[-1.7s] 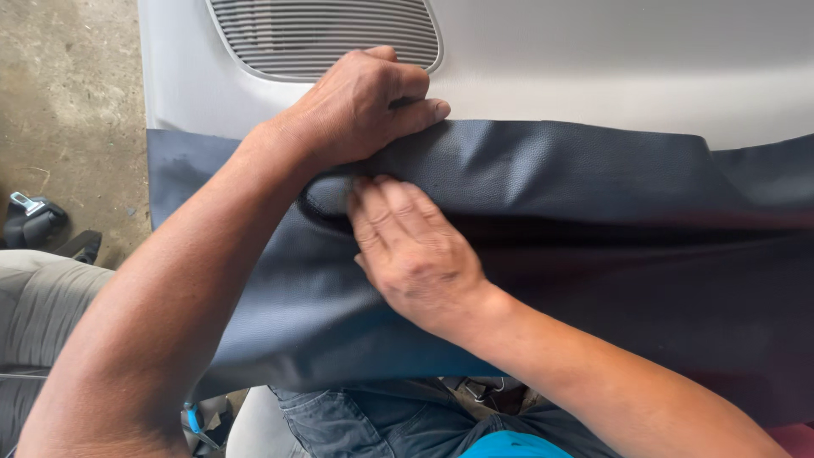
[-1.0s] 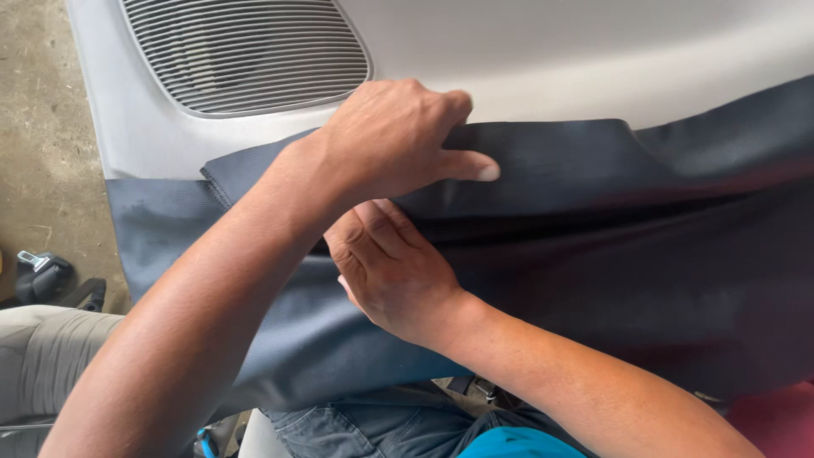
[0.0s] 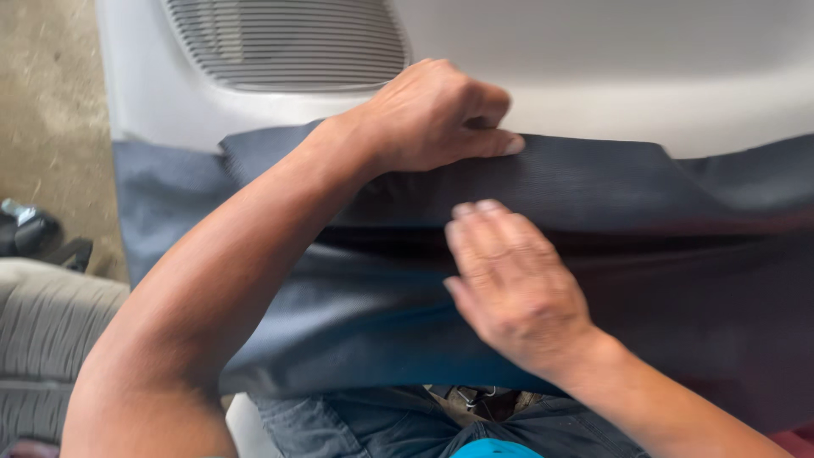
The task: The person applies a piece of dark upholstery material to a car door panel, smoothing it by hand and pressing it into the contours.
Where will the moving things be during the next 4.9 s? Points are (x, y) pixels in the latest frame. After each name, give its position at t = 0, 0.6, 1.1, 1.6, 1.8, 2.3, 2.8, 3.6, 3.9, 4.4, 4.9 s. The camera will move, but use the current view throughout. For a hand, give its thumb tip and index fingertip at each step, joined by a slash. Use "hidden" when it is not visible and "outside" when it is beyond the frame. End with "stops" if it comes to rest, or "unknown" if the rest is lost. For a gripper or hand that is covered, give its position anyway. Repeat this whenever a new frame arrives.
right hand: (452, 282)/(454, 225) (437, 256)/(449, 194) (440, 224)/(441, 183) (432, 230)/(426, 190) (418, 237)/(409, 195) (412, 223)/(403, 180) (406, 234)/(402, 183) (403, 230)/(398, 181) (430, 241)/(426, 184) (418, 240)/(423, 182) (442, 258)/(450, 200)

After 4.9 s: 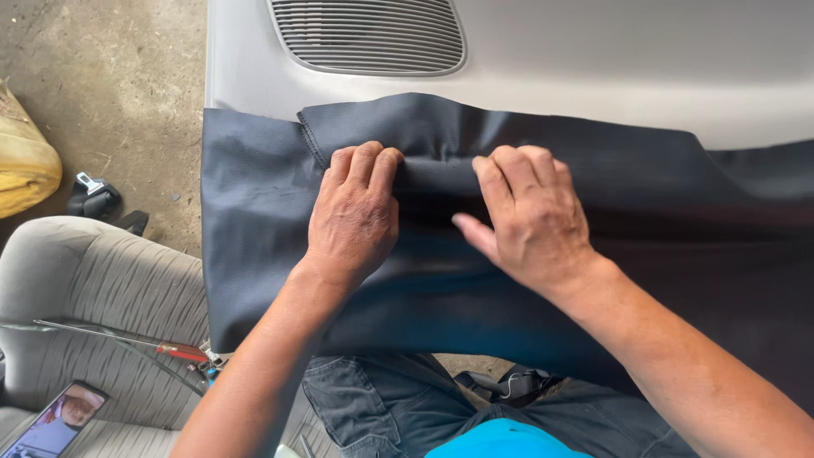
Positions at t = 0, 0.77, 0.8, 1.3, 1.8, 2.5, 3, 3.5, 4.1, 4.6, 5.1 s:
dark vinyl upholstery sheet: (630, 254) (589, 243) (584, 241) (512, 262) (556, 337) (513, 286) (526, 295) (527, 296) (529, 300) (565, 285) (562, 282)
gray car door panel: (636, 89) (612, 57) (612, 56) (574, 73) (569, 45) stops
left hand: (386, 196)/(397, 152) (438, 339)/(450, 314) (435, 341)/(447, 315) (360, 345)/(372, 325) (444, 362)/(430, 351) (501, 291)/(490, 255) (502, 292)/(490, 248) (504, 302)/(494, 258) (500, 305)/(483, 262) (472, 237)/(419, 217) (461, 199)/(391, 205)
right hand: (467, 233)/(481, 175) (678, 368)/(658, 328) (674, 373)/(656, 333) (546, 431)/(519, 407) outside/(736, 423) (543, 179)/(591, 167) (537, 159)/(592, 157) (508, 150)/(529, 157) (500, 146)/(512, 130) (479, 143)/(505, 134) (478, 145)/(507, 136)

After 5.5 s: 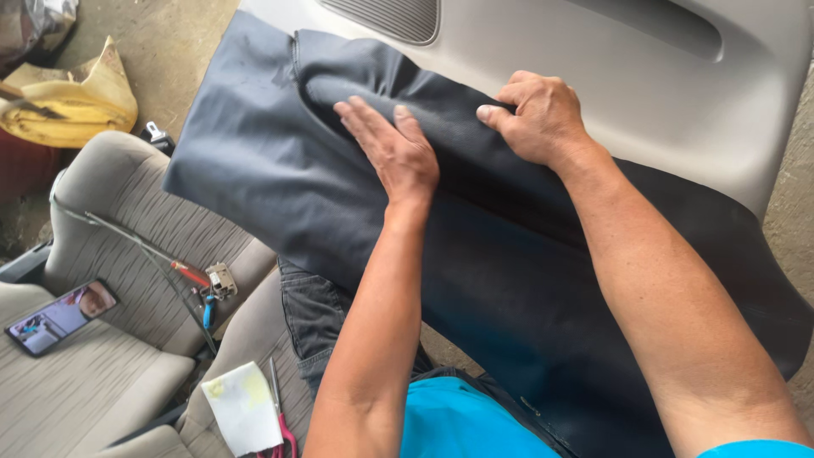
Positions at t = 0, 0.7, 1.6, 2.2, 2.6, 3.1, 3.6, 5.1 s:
dark vinyl upholstery sheet: (483, 229) (508, 239) (469, 222) (477, 231) (508, 245) (505, 243) (503, 237) (536, 267)
left hand: (405, 109)/(353, 99) (432, 122)/(383, 137) (362, 87)/(318, 95) (461, 113)/(434, 66) (521, 137)/(525, 94) (519, 133)/(516, 125) (516, 136)/(510, 127) (555, 185)/(551, 168)
right hand: (481, 114)/(496, 121) (476, 112)/(489, 114) (474, 112)/(485, 120) (490, 116)/(505, 116) (569, 169)/(582, 175) (581, 163)/(590, 180) (576, 166)/(592, 183) (457, 204)/(481, 164)

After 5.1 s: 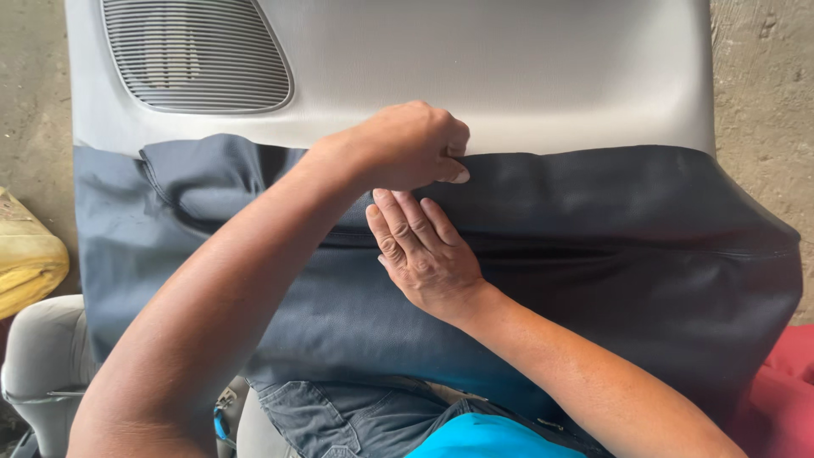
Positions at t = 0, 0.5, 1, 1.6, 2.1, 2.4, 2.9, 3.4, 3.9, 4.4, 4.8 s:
dark vinyl upholstery sheet: (490, 267) (500, 271) (504, 275) (520, 273) (531, 275) (541, 278) (535, 276) (501, 267) (425, 300) (412, 278) (405, 276)
left hand: (458, 176)/(446, 156) (463, 173)/(452, 156) (462, 174)/(453, 158) (461, 176)/(449, 162) (455, 176)/(445, 162) (454, 174)/(442, 160) (380, 256)/(372, 211) (380, 244)/(370, 190) (353, 245)/(335, 191) (353, 236)/(333, 187) (353, 232)/(331, 183)
right hand: (378, 245)/(368, 205) (395, 264)/(387, 210) (397, 268)/(401, 208) (402, 251)/(399, 201) (414, 253)/(404, 203) (420, 261)/(432, 198) (414, 254)/(421, 191) (382, 253)/(378, 199) (396, 257)/(385, 200) (408, 232)/(400, 204) (398, 184)/(409, 179)

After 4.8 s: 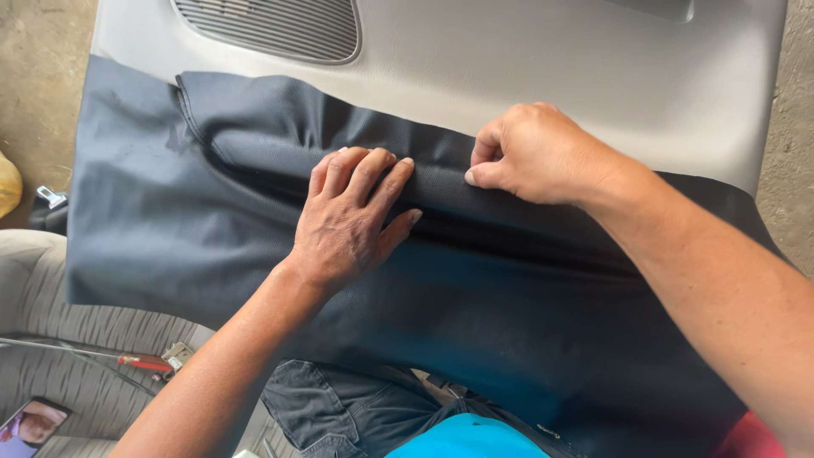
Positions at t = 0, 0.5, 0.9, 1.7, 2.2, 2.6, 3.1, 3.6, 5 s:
dark vinyl upholstery sheet: (464, 270) (454, 268) (457, 263) (485, 264) (470, 250) (482, 244) (477, 248) (473, 244) (477, 252)
left hand: (415, 216)/(408, 162) (413, 216)/(408, 160) (406, 214)/(406, 156) (417, 213)/(416, 153) (578, 178)/(573, 118) (594, 171)/(585, 141) (596, 176)/(585, 149) (608, 166)/(607, 135) (606, 162)/(596, 140)
right hand: (473, 175)/(481, 171) (472, 178)/(484, 173) (474, 177)/(494, 176) (529, 259)/(563, 211) (696, 220)/(727, 164) (730, 228)/(754, 179) (690, 209)/(722, 156) (720, 186)/(734, 177) (722, 184)/(748, 180)

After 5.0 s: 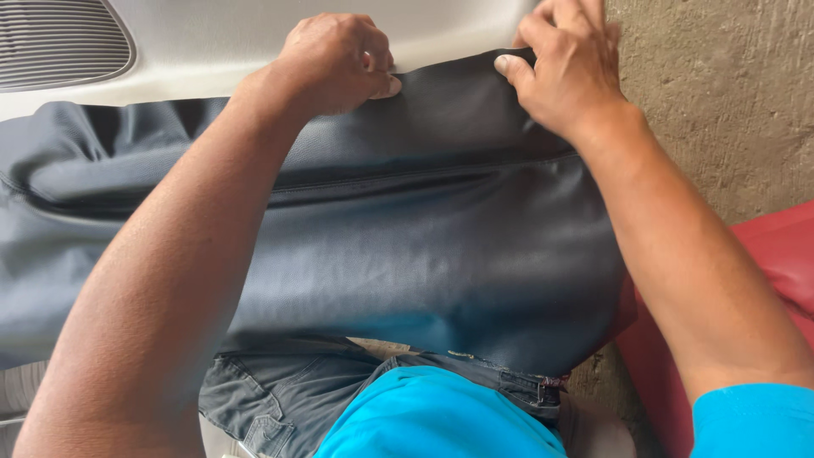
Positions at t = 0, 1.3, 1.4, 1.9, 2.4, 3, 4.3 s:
left hand: (395, 87)/(382, 72) (380, 84)/(371, 69) (382, 80)/(372, 67) (398, 121)/(386, 87) (409, 116)/(411, 101) (416, 135)/(408, 104) (430, 124)/(423, 105)
right hand: (498, 65)/(515, 51) (494, 142)/(518, 135) (504, 120)/(540, 63) (476, 121)/(484, 109) (481, 136)/(496, 118) (474, 143)/(478, 127) (475, 120)/(472, 124)

